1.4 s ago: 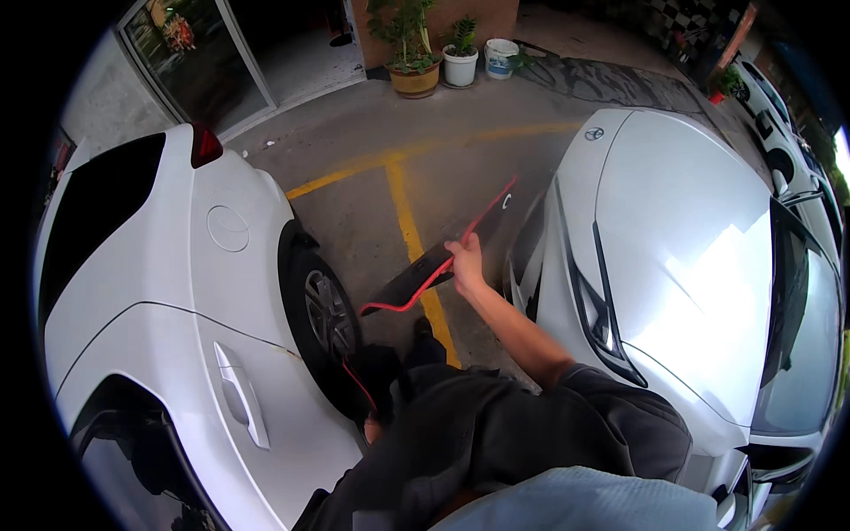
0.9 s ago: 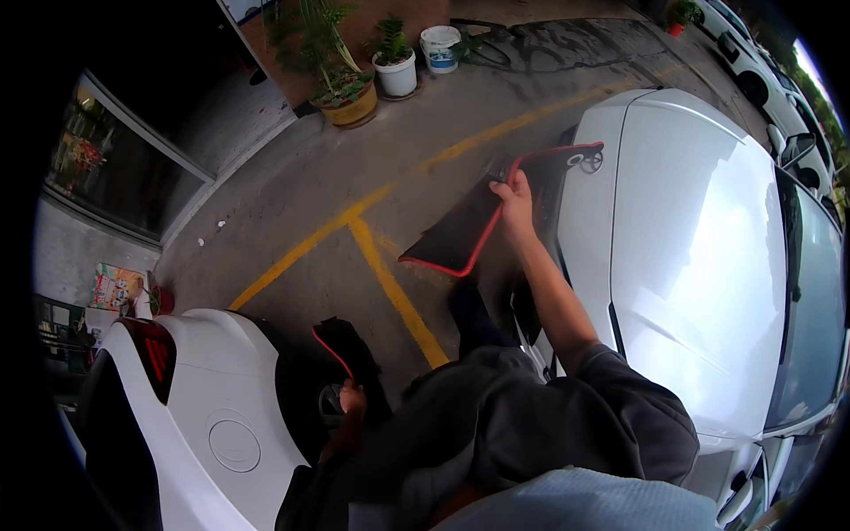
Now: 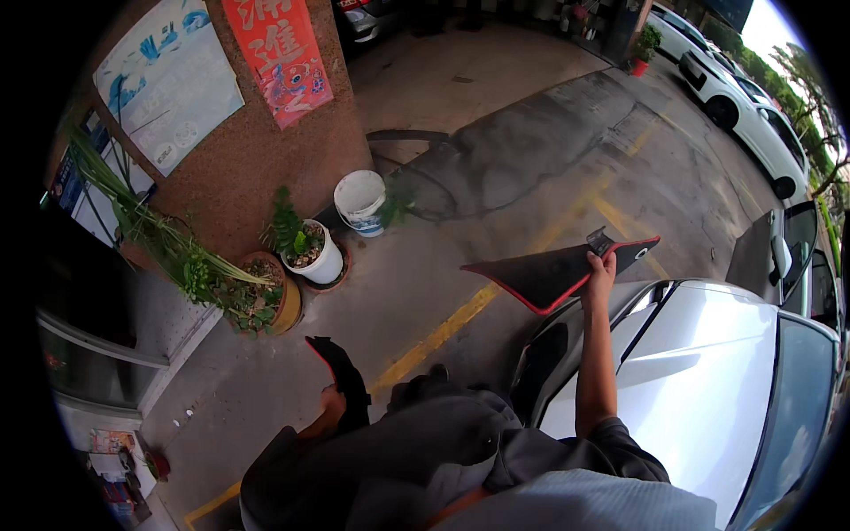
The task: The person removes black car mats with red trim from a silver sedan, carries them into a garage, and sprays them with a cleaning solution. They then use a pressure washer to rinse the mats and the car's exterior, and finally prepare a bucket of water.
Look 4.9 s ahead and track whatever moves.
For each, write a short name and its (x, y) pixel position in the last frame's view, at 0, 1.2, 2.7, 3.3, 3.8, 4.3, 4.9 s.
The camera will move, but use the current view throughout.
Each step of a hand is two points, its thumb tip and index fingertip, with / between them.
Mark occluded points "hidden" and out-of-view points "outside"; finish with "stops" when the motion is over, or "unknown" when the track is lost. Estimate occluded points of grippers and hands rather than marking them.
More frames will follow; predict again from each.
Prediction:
large black car mat with red trim: (549, 273) (582, 83) outside (466, 54) stops
small black car mat with red trim: (344, 380) (451, 95) (470, 23) (465, 7) outside (432, 59) (432, 59)
left hand: (342, 393)/(336, 386) (447, 95)/(443, 95) (470, 22)/(467, 22) (460, 6)/(457, 5) (452, 0)/outside (489, 16)/(488, 18) (488, 26)/(490, 27)
right hand: (591, 253)/(597, 250) (601, 78)/(605, 79) outside (508, 14)/(510, 15) (521, 6)/(523, 8) (503, 9)/(504, 10) outside

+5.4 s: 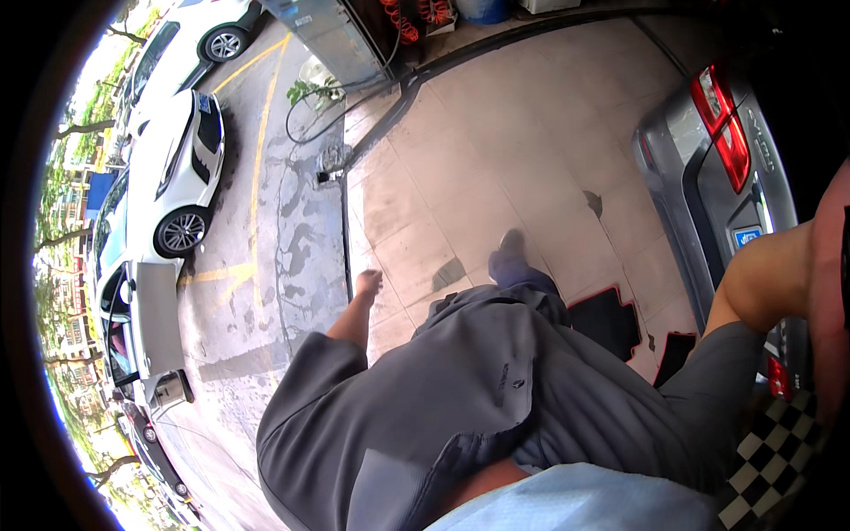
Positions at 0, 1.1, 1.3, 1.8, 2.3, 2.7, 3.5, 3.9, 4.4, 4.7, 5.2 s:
left hand: (382, 273)/(382, 275) (471, 15)/(473, 19) (501, 10)/(501, 11) (546, 7)/(545, 10) outside outside outside (701, 7)/(704, 9) (714, 15)/(717, 17) (718, 29)/(721, 33) outside

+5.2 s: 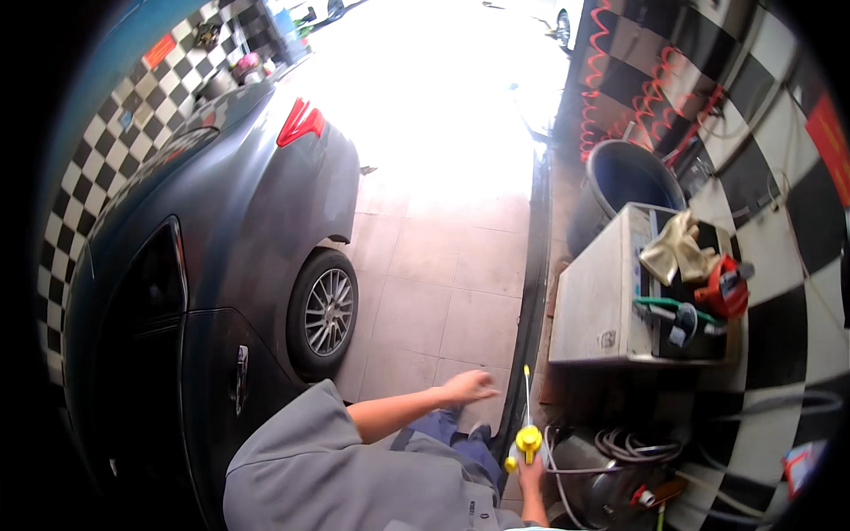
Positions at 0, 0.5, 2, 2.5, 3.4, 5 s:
white and yellow pump sprayer: (526, 449) (528, 254) (395, 63) (360, 68) (340, 67) (291, 46)
left hand: (495, 395)/(490, 385) (511, 224)/(518, 214) (371, 163)/(371, 169) (383, 136)/(385, 139) (358, 86)/(359, 91) (288, 49)/(286, 50)
right hand: (519, 460)/(529, 458) (522, 274)/(531, 274) (395, 65)/(403, 72) (356, 72)/(366, 76) (338, 75)/(343, 78) (296, 52)/(299, 53)

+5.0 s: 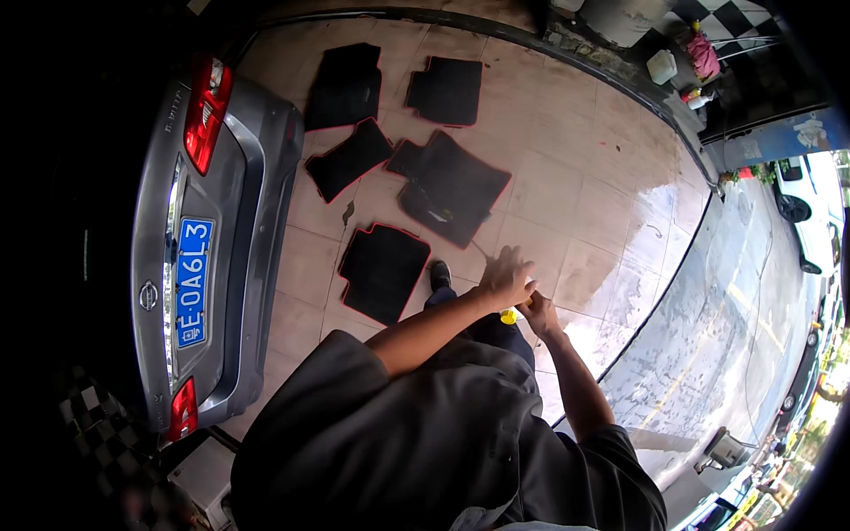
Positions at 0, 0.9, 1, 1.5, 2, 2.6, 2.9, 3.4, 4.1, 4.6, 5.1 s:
white and yellow pump sprayer: (521, 305) (567, 253) (561, 243) (511, 204) (530, 229) (545, 171) (553, 130) (528, 76) (499, 45) (402, 76) (403, 55)
left hand: (529, 278)/(531, 267) (558, 239)/(555, 222) (542, 224)/(529, 209) (409, 397)/(406, 405) (432, 384)/(431, 387) (498, 339)/(496, 341) (518, 319)/(516, 324) (525, 229)/(522, 236) (568, 159)/(568, 165) (570, 144)/(570, 148) (573, 121)/(574, 125)
right hand: (515, 302)/(525, 303) (553, 270)/(558, 267) (547, 263)/(543, 255) (495, 201)/(498, 203) (509, 226)/(517, 232) (531, 170)/(531, 174) (538, 127)/(536, 127) (512, 74)/(517, 81) (487, 48)/(493, 53) (392, 84)/(399, 85) (383, 59)/(394, 57)

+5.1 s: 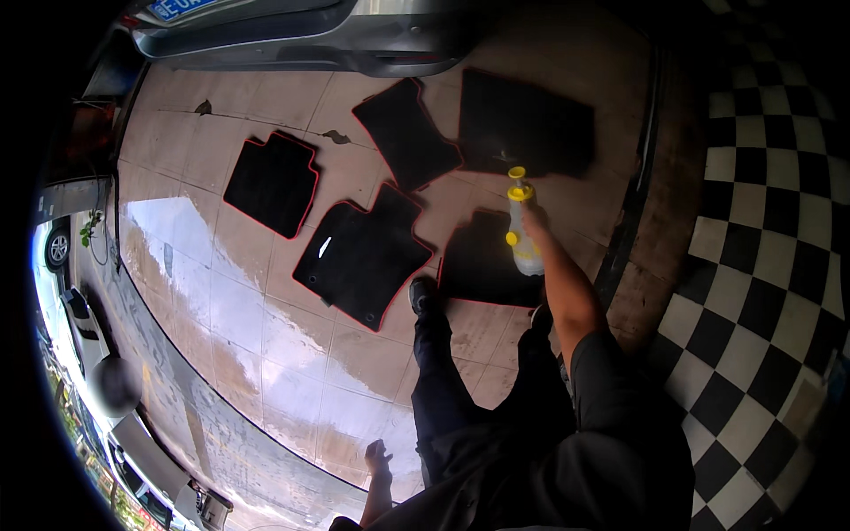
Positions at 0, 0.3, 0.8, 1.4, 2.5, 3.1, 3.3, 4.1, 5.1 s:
white and yellow pump sprayer: (525, 231) (576, 210) (628, 236) (660, 250) (587, 179) (602, 178) (596, 196) (576, 338) (448, 328)
left hand: (381, 443)/(381, 441) (408, 424)/(407, 421) (597, 254)/(587, 245) (659, 245)/(660, 233) (527, 437)/(520, 439) (537, 441)/(532, 442) (545, 448)/(539, 450) (460, 500)/(459, 498) (352, 476)/(353, 474)
right hand: (522, 200)/(525, 217) (575, 187)/(573, 201) (623, 236)/(622, 236) (646, 261)/(644, 265) (576, 171)/(578, 175) (599, 171)/(598, 172) (593, 190)/(593, 191) (567, 338)/(576, 332) (435, 288)/(446, 308)

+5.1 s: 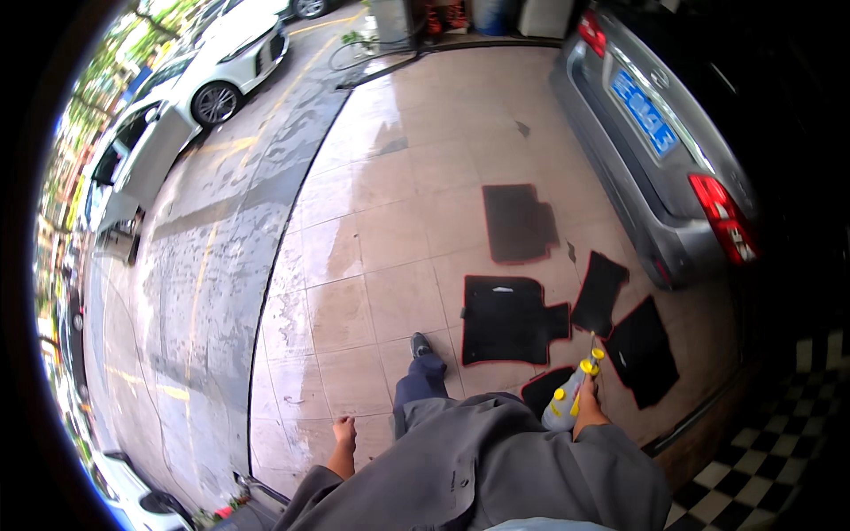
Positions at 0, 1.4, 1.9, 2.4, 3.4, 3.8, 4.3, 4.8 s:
white and yellow pump sprayer: (570, 396) (487, 124) (484, 92) (501, 47) (531, 67) (536, 70) (523, 46) hidden
left hand: (352, 418)/(351, 418) (321, 171)/(321, 178) (361, 63)/(360, 67) (400, 46)/(399, 49) (460, 7)/(458, 9) (449, 16)/(446, 18) (430, 20)/(431, 21) (421, 19)/(421, 22)
right hand: (591, 369)/(582, 384) (500, 109)/(497, 118) (491, 84)/(491, 90) (507, 45)/(507, 49) (530, 63)/(532, 70) (532, 68)/(537, 73) (518, 42)/(525, 45) outside

